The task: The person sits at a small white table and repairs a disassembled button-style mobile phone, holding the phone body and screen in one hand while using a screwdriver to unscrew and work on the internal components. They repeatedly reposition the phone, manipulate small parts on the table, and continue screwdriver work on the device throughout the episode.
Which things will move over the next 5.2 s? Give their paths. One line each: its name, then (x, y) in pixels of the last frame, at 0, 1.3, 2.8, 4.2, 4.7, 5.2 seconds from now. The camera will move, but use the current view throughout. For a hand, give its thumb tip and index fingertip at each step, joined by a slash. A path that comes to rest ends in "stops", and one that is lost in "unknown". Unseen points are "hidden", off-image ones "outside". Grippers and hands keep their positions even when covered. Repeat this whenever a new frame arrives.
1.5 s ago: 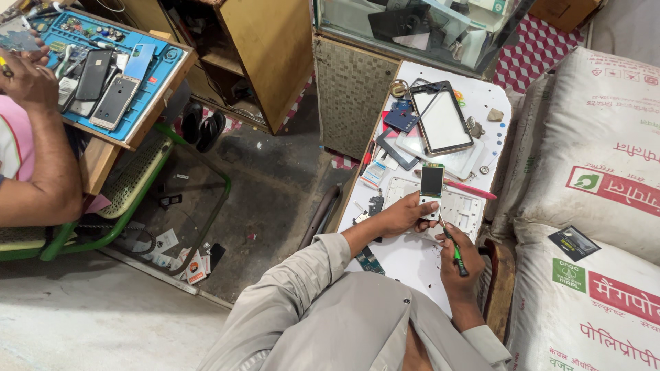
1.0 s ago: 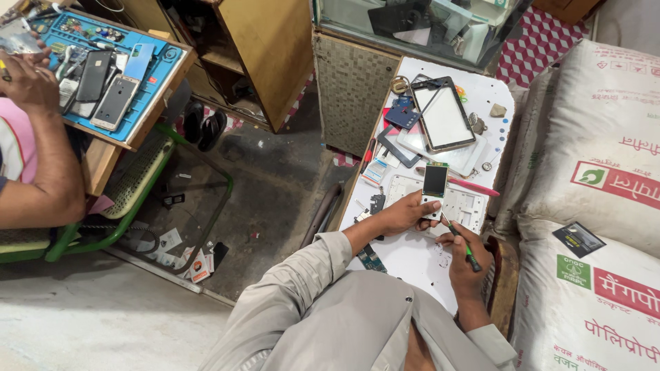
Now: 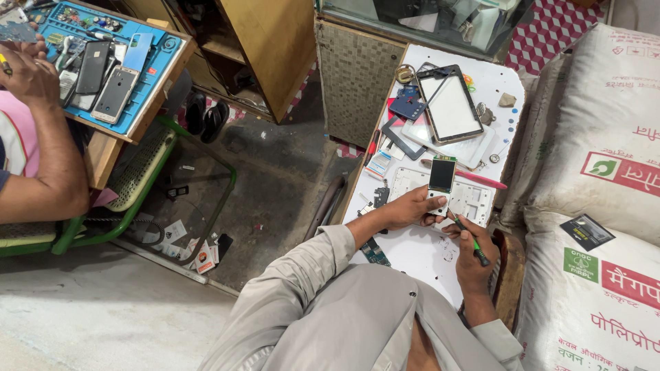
disassembled keypad phone board with screen: (440, 185) (433, 182) (424, 192) stops
green and black screwdriver: (473, 243) (466, 235) (446, 247) (451, 236) (454, 235) (452, 246)
left hand: (445, 198)/(448, 203) (445, 203)/(444, 188) (429, 186)/(430, 199) (430, 184)/(430, 194) stops
right hand: (463, 232)/(460, 219) (455, 229)/(457, 216) (435, 240)/(436, 225) (441, 228)/(438, 216) (444, 227)/(440, 217) (445, 238)/(441, 224)

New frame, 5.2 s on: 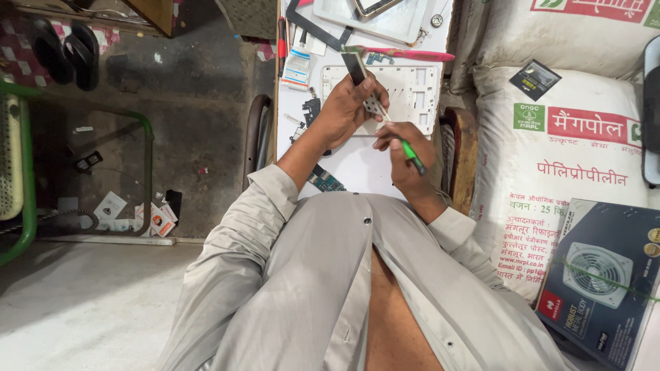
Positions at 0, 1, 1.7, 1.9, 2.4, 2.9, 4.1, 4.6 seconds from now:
disassembled keypad phone board with screen: (362, 81) (410, 84) (391, 84) (390, 85) (386, 88) stops
green and black screwdriver: (404, 146) (438, 109) (425, 108) stops
left hand: (367, 78)/(374, 84) (412, 82)/(404, 38) (402, 255)/(387, 257) (413, 189)/(392, 217) (432, 210)/(421, 214) (421, 263)/(420, 264) (411, 324)/(392, 335) (400, 211)/(398, 236)
right hand: (395, 140)/(388, 124) (415, 100)/(424, 88) (401, 98)/(408, 90) (399, 99)/(406, 91) stops

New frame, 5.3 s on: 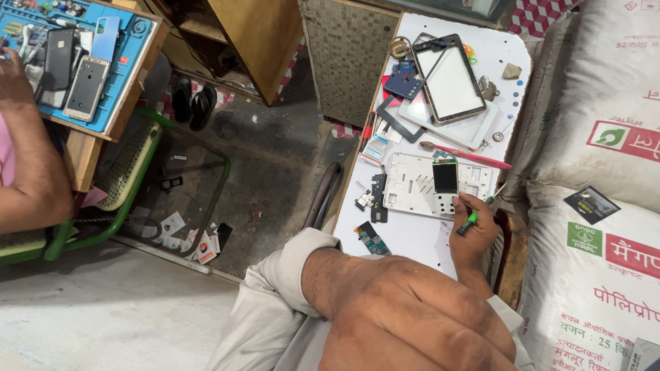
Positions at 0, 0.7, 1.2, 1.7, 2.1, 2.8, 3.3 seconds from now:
left hand: (456, 258)/(464, 283) outside (446, 345)/(433, 345) (431, 364)/(430, 357) (429, 346)/(429, 349) (457, 300)/(468, 313) (441, 317)/(472, 319)

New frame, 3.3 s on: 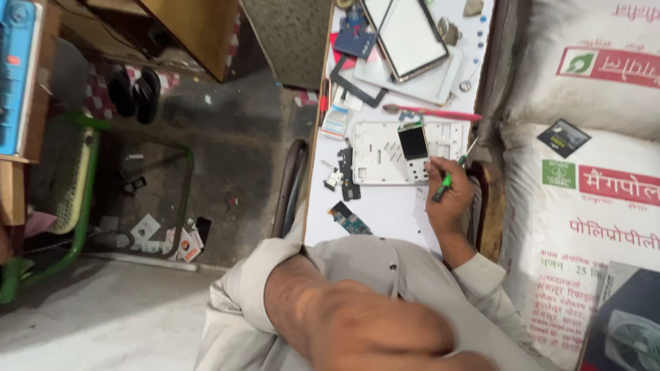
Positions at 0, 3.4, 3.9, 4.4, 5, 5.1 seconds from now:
left hand: (420, 338)/(454, 342) outside/(473, 366) outside outside outside outside/(423, 363)

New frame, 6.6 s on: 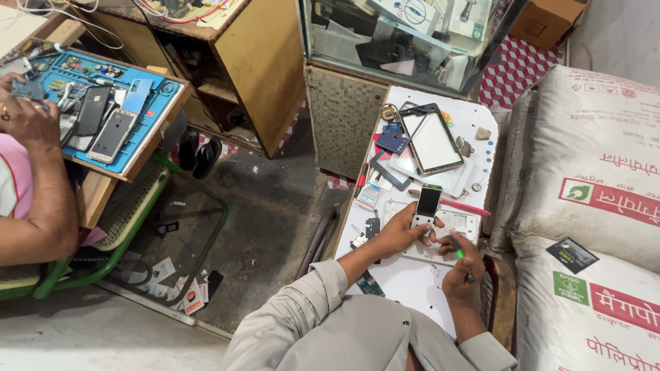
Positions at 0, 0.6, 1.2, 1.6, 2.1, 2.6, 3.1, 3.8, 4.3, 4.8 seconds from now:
green and black screwdriver: (458, 254) (453, 258) (450, 263) (451, 264) (467, 258) (470, 258) (475, 244) (468, 240) (455, 252) (451, 252)
right hand: (466, 258)/(450, 232) (461, 249)/(444, 238) (452, 248)/(438, 241) (452, 248)/(440, 241) (468, 246)/(454, 240) (459, 245)/(463, 233) (458, 245)/(487, 224) (454, 243)/(498, 230) (440, 246)/(445, 238) (436, 245)/(440, 238)

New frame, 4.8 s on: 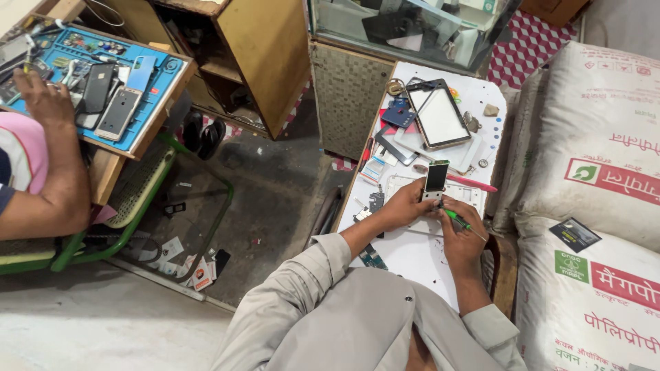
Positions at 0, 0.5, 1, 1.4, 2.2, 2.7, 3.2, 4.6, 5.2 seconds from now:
disassembled keypad phone board with screen: (434, 184) (437, 184) (430, 181) (429, 180) (430, 177) (435, 182) (430, 189) (440, 191) (448, 199)
green and black screwdriver: (456, 218) (460, 223) (455, 217) (455, 216) (470, 201) (475, 200) (482, 218) (476, 217) (487, 220)
left hand: (436, 201)/(441, 190) (441, 199)/(447, 186) (437, 193)/(441, 185) (435, 193)/(440, 184) (435, 188)/(441, 180) (438, 188)/(448, 188) (438, 196)/(448, 190) (441, 203)/(442, 205) (434, 184)/(446, 192)
right hand: (442, 212)/(445, 205) (444, 216)/(447, 210) (439, 207)/(444, 201) (443, 204)/(446, 198) (470, 209)/(470, 190) (469, 207)/(484, 187) (475, 212)/(462, 209) (459, 206)/(465, 202) (472, 206)/(479, 202)

